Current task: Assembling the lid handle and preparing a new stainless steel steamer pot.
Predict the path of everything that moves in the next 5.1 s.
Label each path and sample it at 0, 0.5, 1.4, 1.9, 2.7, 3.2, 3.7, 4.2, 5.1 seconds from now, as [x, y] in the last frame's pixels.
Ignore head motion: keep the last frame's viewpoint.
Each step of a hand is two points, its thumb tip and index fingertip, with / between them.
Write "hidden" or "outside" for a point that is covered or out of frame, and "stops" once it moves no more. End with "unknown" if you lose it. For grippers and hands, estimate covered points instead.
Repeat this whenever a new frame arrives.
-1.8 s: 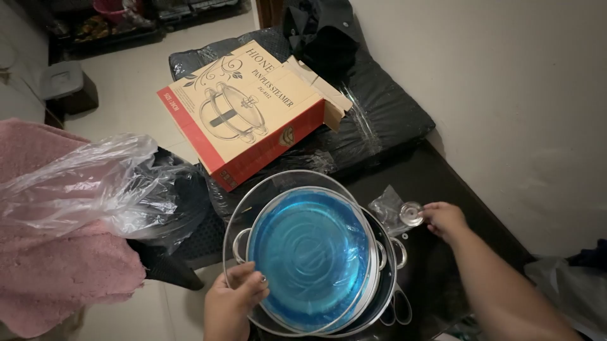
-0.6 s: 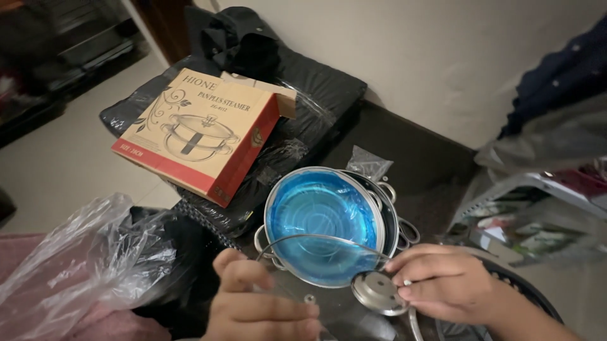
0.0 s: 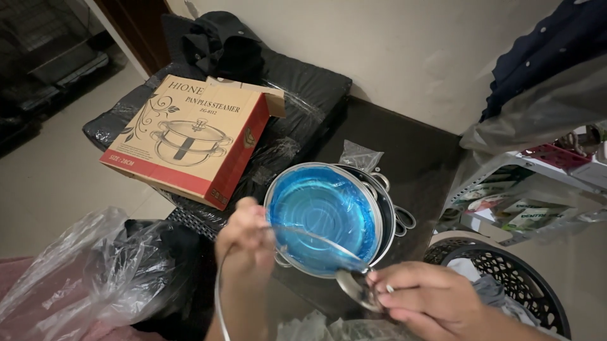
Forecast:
glass pot lid with steel rim: [299, 301] [336, 276] [352, 259] stops
round steel knob base: [358, 289] [365, 269] [361, 264] [363, 253] stops
small steel lid knob: hidden hidden hidden hidden [429, 243] [429, 239] [399, 232] [392, 231] hidden
left hand: [266, 240]/[258, 246] [321, 193]/[342, 171] [271, 246]/[359, 233] [279, 244]/[358, 230] [272, 240]/[352, 220] [278, 235]/[359, 220] [272, 239]/[362, 221] stops
right hand: [395, 312]/[385, 301] [379, 309]/[374, 291] [386, 310]/[367, 288] [390, 308]/[369, 276] [419, 251]/[408, 233] [412, 247]/[398, 245] [379, 250]/[377, 245] [373, 248]/[368, 249] [368, 253]/[360, 248]

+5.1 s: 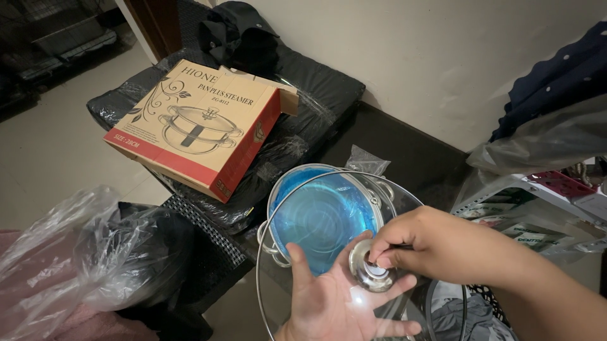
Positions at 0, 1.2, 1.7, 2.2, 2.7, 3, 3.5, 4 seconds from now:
glass pot lid with steel rim: [362, 270] [357, 269] [347, 263] [336, 259] [333, 257] [332, 256] [335, 260] [339, 261]
round steel knob base: [374, 265] [367, 262] [360, 257] [380, 232] [399, 220] [401, 216] [399, 217] [407, 226]
small steel lid knob: hidden [427, 229] [421, 222] [416, 216] [433, 211] [430, 219] [414, 225] [433, 215]
left hand: [285, 244]/[377, 234] [281, 243]/[365, 234] [271, 243]/[355, 226] [258, 249]/[343, 224] [256, 249]/[340, 222] [259, 251]/[342, 220] [264, 256]/[345, 226] [267, 249]/[349, 229]
right hand: [382, 267]/[373, 262] [414, 240]/[408, 245] [405, 226]/[395, 226] [383, 238]/[393, 202] [408, 220]/[409, 196] [397, 238]/[411, 202] [400, 238]/[403, 206] [415, 227]/[412, 200]

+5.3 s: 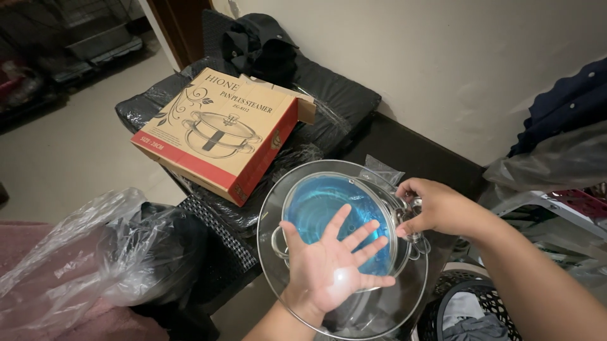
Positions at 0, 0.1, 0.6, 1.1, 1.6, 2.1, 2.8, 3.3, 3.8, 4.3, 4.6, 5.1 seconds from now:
glass pot lid with steel rim: [342, 248] [342, 247] [336, 247] [324, 238] [335, 240] [441, 252] [361, 231] [397, 247] [401, 250] [409, 252] stops
round steel knob base: [403, 213] [405, 211] [405, 231] [406, 239] [392, 196] [380, 218] [512, 183] [396, 239] [400, 246] [407, 252] stops
small steel lid knob: [415, 204] [417, 203] [430, 204] [433, 220] [416, 210] [463, 213] [543, 218] [512, 229] [476, 241] [435, 256] [433, 254] [431, 252]
left hand: [278, 220]/[349, 209] [277, 220]/[347, 208] [272, 218]/[342, 207] [269, 221]/[334, 204] [341, 236]/[342, 198] [410, 280]/[403, 223] [316, 261]/[312, 223] [338, 297]/[340, 239] [338, 295]/[341, 242] [340, 305]/[346, 245] [341, 300]/[347, 244] [341, 295]/[345, 243]
right hand: [399, 236]/[399, 197] [399, 234]/[400, 196] [415, 224]/[413, 199] [418, 228]/[421, 210] [396, 205]/[412, 197] [406, 226]/[404, 217] [516, 203]/[549, 203] [422, 275]/[416, 265] [428, 276]/[427, 264] [414, 274]/[416, 251] [414, 271]/[413, 247] [413, 269]/[411, 246]

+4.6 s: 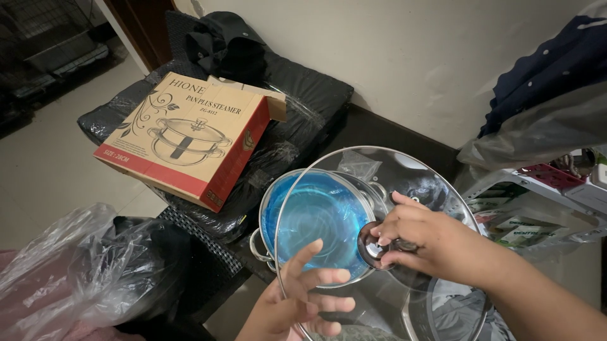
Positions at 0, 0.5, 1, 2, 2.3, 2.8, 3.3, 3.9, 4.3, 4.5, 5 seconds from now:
glass pot lid with steel rim: [381, 246] [380, 247] [376, 247] [330, 245] [335, 247] [304, 240] [288, 228] [271, 227] [268, 231] [267, 232] [275, 231]
round steel knob base: [378, 245] [376, 244] [373, 241] [322, 237] [327, 239] [302, 231] [288, 219] [274, 222] [272, 223] [269, 225] [277, 223]
small steel lid knob: [404, 246] [402, 245] [398, 241] [432, 216] [416, 224] [448, 212] [453, 210] hidden hidden hidden hidden
left hand: [314, 304]/[320, 244] [313, 299]/[318, 243] [311, 295]/[316, 241] [247, 296]/[264, 244] [251, 294]/[270, 243] [228, 291]/[243, 241] [219, 282]/[234, 235] [230, 297]/[228, 252] [238, 300]/[230, 257] [237, 304]/[228, 261] [246, 298]/[234, 258]
right hand: [387, 265]/[384, 241] [385, 264]/[381, 241] [382, 261]/[379, 238] [438, 189]/[433, 188] [418, 198]/[414, 196] [457, 187]/[448, 188] [452, 190]/[447, 187] [377, 200]/[385, 202] [367, 202]/[369, 201] [374, 200]/[375, 199] [378, 180]/[382, 173]

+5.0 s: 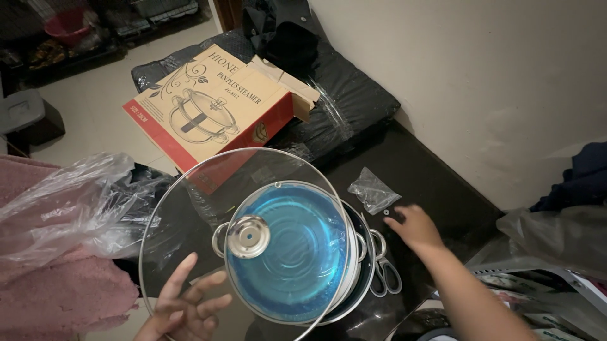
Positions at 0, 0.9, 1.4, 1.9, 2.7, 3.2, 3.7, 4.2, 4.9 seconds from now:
glass pot lid with steel rim: [243, 244] [245, 254] [248, 251] [253, 251] [271, 263] [240, 256] [225, 264] [211, 267] [223, 280]
round steel knob base: [249, 237] [248, 245] [252, 244] [258, 244] [273, 257] [243, 249] [227, 256] [212, 256] [208, 274]
small clear plastic bag: [373, 191] [383, 189] [358, 197] stops
left hand: [178, 310]/[192, 258] [175, 325]/[191, 270] [180, 316]/[195, 266] [187, 317]/[202, 264] [199, 326]/[215, 271] [169, 317]/[187, 265] [141, 318]/[173, 261] [123, 307]/[159, 255] [144, 309]/[176, 261]
right hand: [388, 219]/[398, 212] [402, 192]/[396, 195] [372, 220]/[365, 210] [379, 236]/[376, 229] [377, 232]/[380, 230] [327, 248]/[332, 244] [308, 265]/[313, 262] [320, 253]/[327, 248] [198, 324]/[213, 247]

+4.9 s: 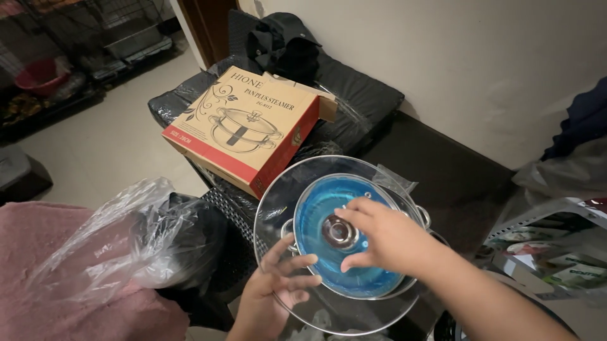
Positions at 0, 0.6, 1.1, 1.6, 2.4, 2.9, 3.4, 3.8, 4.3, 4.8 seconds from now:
glass pot lid with steel rim: [341, 242] [322, 232] [301, 297] [344, 299] [359, 299] [364, 301] [367, 300] stops
round steel knob base: [340, 231] [426, 217] [357, 259] [366, 285] [375, 301] [376, 303] [378, 294] [378, 293] [387, 286] [383, 284]
small steel lid knob: hidden [460, 222] [389, 256] [399, 275] hidden hidden [439, 254] hidden hidden hidden
small metal screw: hidden hidden hidden hidden hidden hidden [419, 242] [387, 271] [372, 283] hidden
left hand: [286, 276]/[290, 238] [255, 254]/[261, 245] [252, 219]/[289, 219] [285, 210]/[325, 205] [301, 205]/[357, 185] [303, 211]/[356, 192] [301, 214]/[354, 195] [303, 215]/[355, 192] [310, 211]/[360, 193] [309, 213]/[358, 194]
right hand: [346, 270]/[335, 211] [450, 240]/[438, 189] [371, 295]/[356, 227] [382, 325]/[357, 255] outside/[366, 273] outside/[367, 270] [431, 249]/[410, 236] [397, 286]/[395, 279] [379, 287]/[375, 277] [390, 302]/[382, 286]

